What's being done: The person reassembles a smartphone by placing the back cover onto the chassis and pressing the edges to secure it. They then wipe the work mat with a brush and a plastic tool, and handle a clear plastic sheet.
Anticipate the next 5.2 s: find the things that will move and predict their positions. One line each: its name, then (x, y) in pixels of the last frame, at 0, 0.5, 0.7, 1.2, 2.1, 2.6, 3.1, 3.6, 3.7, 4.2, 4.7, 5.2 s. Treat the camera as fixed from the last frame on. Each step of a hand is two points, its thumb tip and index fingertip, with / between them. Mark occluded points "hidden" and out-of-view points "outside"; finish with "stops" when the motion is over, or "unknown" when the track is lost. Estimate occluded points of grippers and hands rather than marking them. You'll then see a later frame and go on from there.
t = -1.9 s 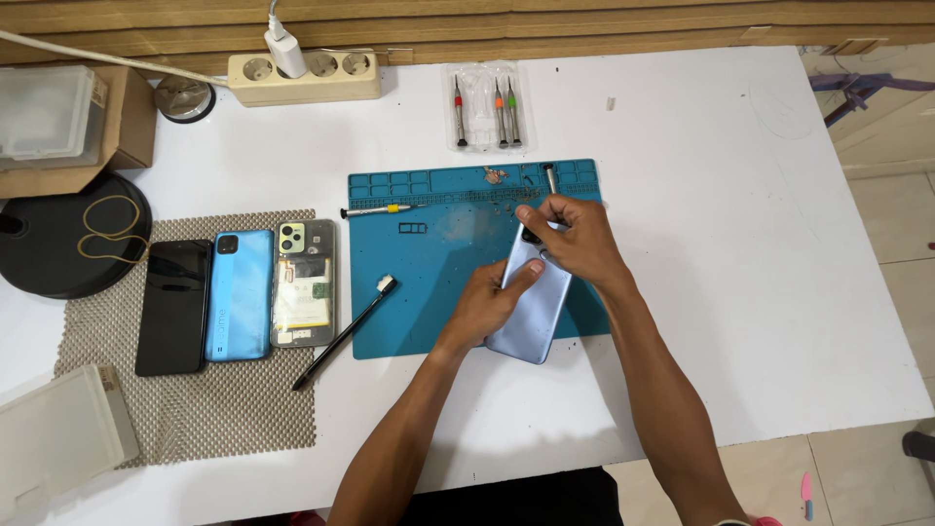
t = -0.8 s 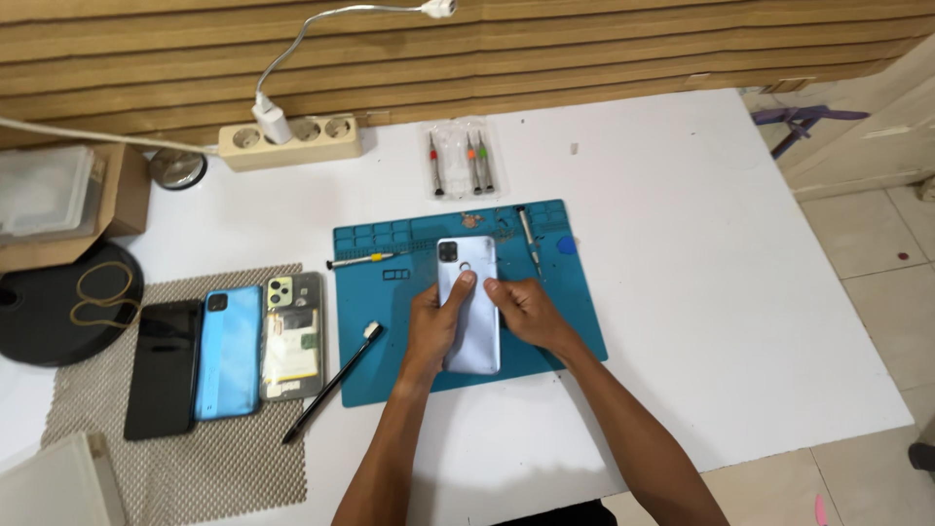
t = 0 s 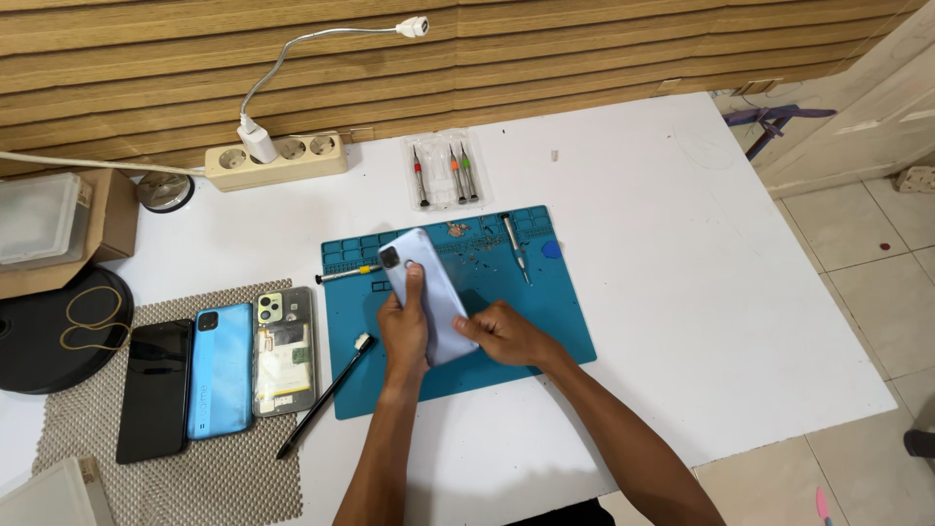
pale lavender smartphone: (428, 297) (415, 294) (413, 293) (431, 295) (469, 307) (430, 288) (448, 277) (472, 281) (478, 279) (460, 291) (457, 291) (476, 286)
left hand: (415, 270)/(434, 283) (395, 269)/(418, 274) (384, 271)/(412, 272) (420, 275)/(439, 300) (449, 281)/(452, 325) (411, 269)/(436, 301) (443, 287)/(448, 312) (454, 301)/(477, 316) (466, 300)/(477, 310) (443, 288)/(459, 298) (435, 288)/(443, 312) (454, 296)/(462, 301)
right hand: (455, 324)/(495, 349) (438, 355)/(467, 366) (429, 356)/(471, 371) (455, 306)/(453, 313) (488, 272)/(471, 289) (457, 290)/(465, 307) (462, 283)/(466, 270) (458, 293)/(485, 242) (472, 290)/(485, 246) (478, 285)/(459, 268) (461, 291)/(454, 282) (478, 272)/(468, 278)

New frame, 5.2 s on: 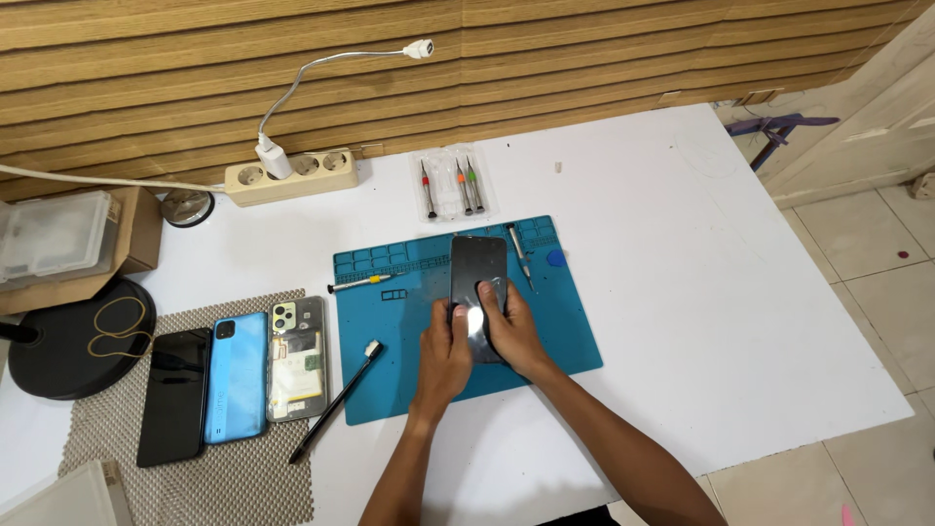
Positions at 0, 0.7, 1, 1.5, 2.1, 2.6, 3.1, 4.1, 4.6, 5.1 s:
small black SIM tray: (393, 295) (393, 295) (393, 295) (393, 295) (393, 295) (393, 295) (391, 298) (435, 272) stops
left hand: (458, 308)/(466, 313) (453, 300)/(460, 325) (460, 306)/(463, 324) (466, 308)/(463, 324) (478, 326)/(469, 345) (423, 309)/(418, 319) (389, 302)/(386, 295) (433, 267)/(438, 266) (428, 275)/(430, 273) (428, 275)/(429, 274)
right hand: (481, 284)/(472, 291) (482, 287)/(466, 290) (485, 286)/(468, 290) (484, 286)/(471, 280) (482, 284)/(469, 278) (483, 280)/(480, 273) (483, 281)/(475, 280) (479, 291)/(468, 287) (471, 301)/(467, 292) (470, 302)/(468, 293)

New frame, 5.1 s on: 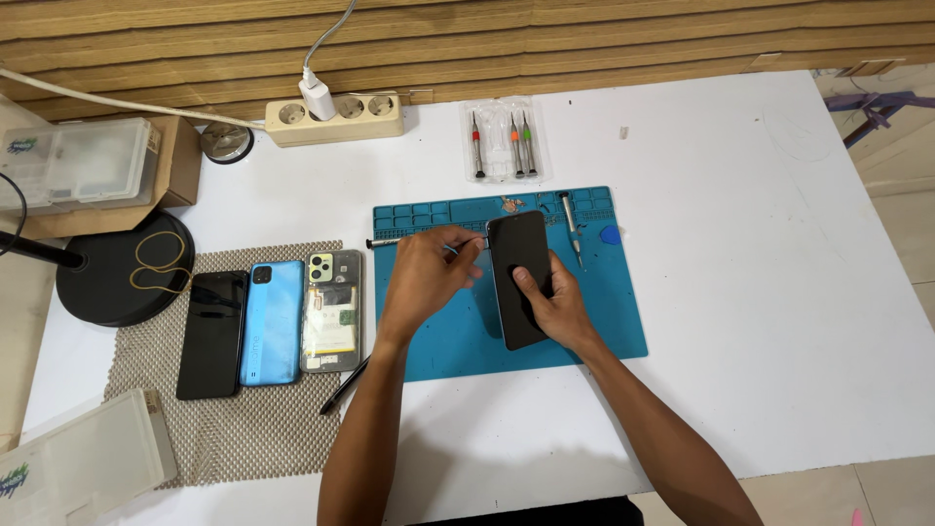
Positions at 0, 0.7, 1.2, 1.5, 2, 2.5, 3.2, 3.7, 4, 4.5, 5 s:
pale lavender smartphone: (522, 279) (529, 274) (540, 271) (536, 273) (530, 277) (533, 287) (542, 291) (499, 256) (532, 242) (520, 246) (520, 245)
small black SIM tray: (481, 238) (491, 231) (499, 230) (498, 230) (494, 233) hidden hidden hidden hidden hidden hidden
left hand: (478, 242)/(478, 240) (482, 229)/(491, 233) (485, 238)/(487, 219) (486, 231)/(488, 222) (494, 238)/(492, 231) (499, 249)/(507, 209) (531, 286)/(521, 210) (496, 227)/(490, 217) (534, 247)/(517, 210) (499, 238)/(503, 243) (517, 280)/(497, 241)
right hand: (517, 273)/(514, 262) (523, 267)/(522, 252) (537, 261)/(532, 246) (532, 264)/(529, 250) (521, 273)/(522, 249) (532, 274)/(516, 258) (553, 266)/(523, 285) (534, 260)/(509, 262) (539, 255)/(532, 252) (523, 273)/(526, 274) (532, 265)/(525, 265)

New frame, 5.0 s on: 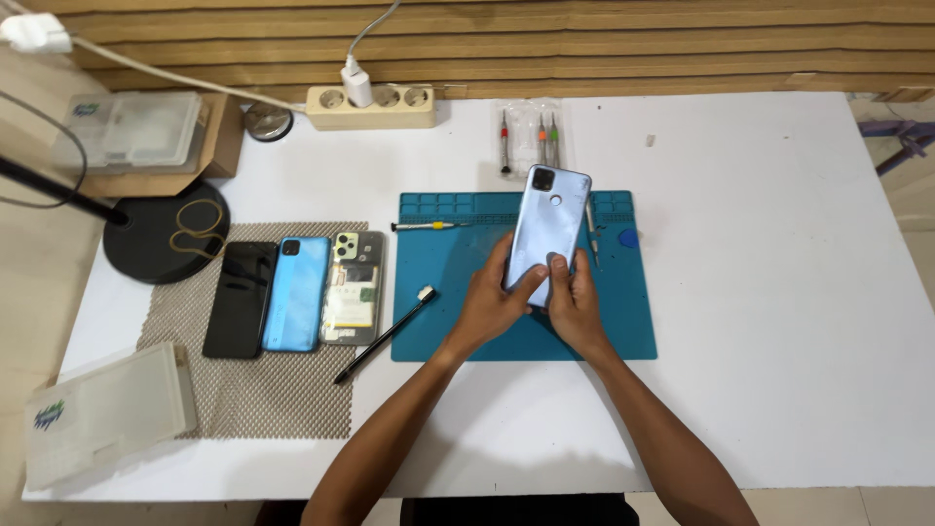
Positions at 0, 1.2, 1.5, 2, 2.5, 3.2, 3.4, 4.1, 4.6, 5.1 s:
pale lavender smartphone: (546, 237) (341, 279) (347, 278) (350, 280) (352, 288) stops
bright blue smartphone: (297, 294) (297, 294) (297, 294) (297, 294) (297, 294) (284, 293) (285, 294) (279, 286) (324, 260) (478, 292)
left hand: (541, 269)/(524, 232) (308, 310)/(303, 292) (318, 310)/(302, 292) (311, 319)/(290, 304) (236, 350)/(176, 345) (275, 365)/(239, 346) (276, 362)/(253, 345) (279, 359)/(246, 341) (312, 322)/(306, 301) (479, 301)/(469, 281)
right hand: (556, 257)/(549, 257) (347, 318)/(363, 285) (352, 319)/(367, 289) (352, 321)/(370, 295) (253, 355)/(247, 332) (298, 279)/(302, 240) (295, 275)/(295, 235) (270, 241)/(277, 230) (328, 202)/(322, 196) (480, 245)/(484, 230)

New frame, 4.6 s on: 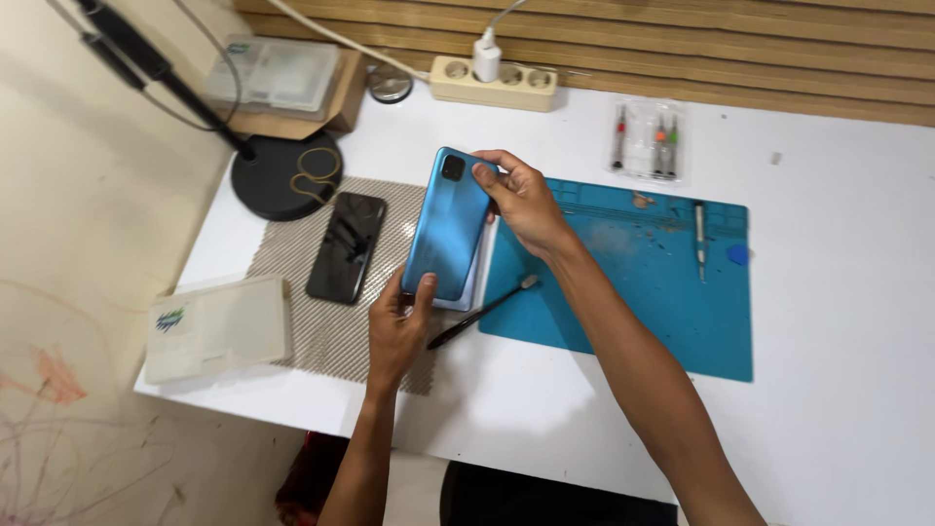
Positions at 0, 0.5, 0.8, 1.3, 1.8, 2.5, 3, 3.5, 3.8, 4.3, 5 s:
bright blue smartphone: (450, 225) (598, 282) (623, 290) (805, 299) (809, 314) (807, 316) stops
black toothbrush with white bristles: (484, 311) (484, 311) (484, 311) (484, 311) (489, 321) (490, 312) (524, 367) (481, 359) (565, 349) (568, 355) (570, 330)
left hand: (435, 281)/(428, 260) (596, 291)/(583, 271) (604, 288)/(596, 285) (612, 344)/(610, 315) (545, 308)/(539, 287) (518, 313)/(511, 297) (545, 395)/(531, 337) (519, 365)/(500, 323) (587, 367)/(570, 323) (597, 371)/(574, 332) (595, 347)/(581, 311)
right hand: (476, 168)/(465, 164) (607, 235)/(608, 222) (618, 283)/(619, 263) (814, 281)/(825, 278) (818, 294)/(834, 296) (793, 288)/(810, 281) (692, 294)/(702, 281) (692, 302)/(699, 290) stops

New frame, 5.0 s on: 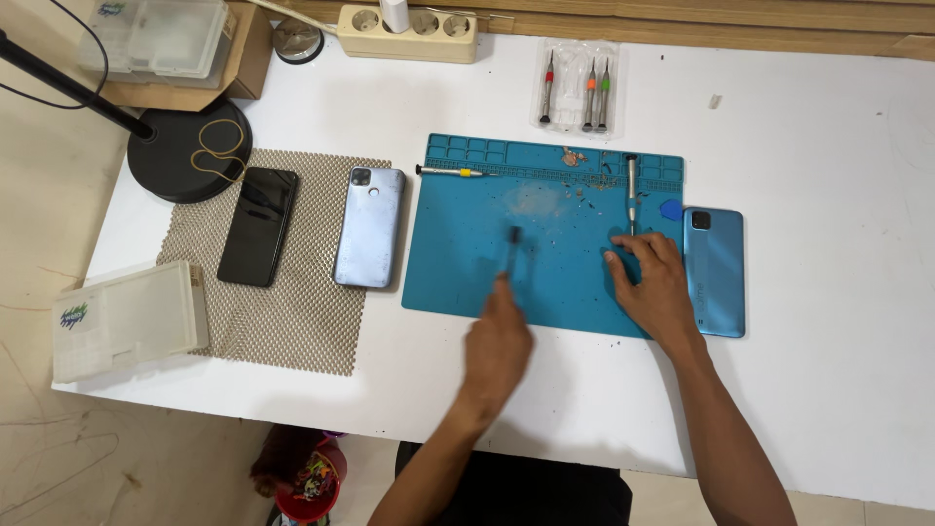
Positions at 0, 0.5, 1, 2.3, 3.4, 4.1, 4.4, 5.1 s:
black toothbrush with white bristles: (500, 291) (506, 291) (502, 303) (504, 248) (542, 250) (503, 225) (479, 253) (510, 250)
left hand: (509, 311)/(495, 275) (509, 304)/(494, 277) (507, 317)/(492, 286) (513, 253)/(510, 242) (549, 250)/(545, 243) (524, 229)/(493, 238) (495, 256)/(474, 259) (523, 253)/(497, 257)
right hand: (607, 259)/(613, 243) (610, 256)/(622, 234) (630, 244)/(641, 228) (640, 248)/(642, 236) (642, 250)/(646, 239) (646, 251)/(647, 243) (643, 253)/(646, 243) (622, 291)/(649, 242)

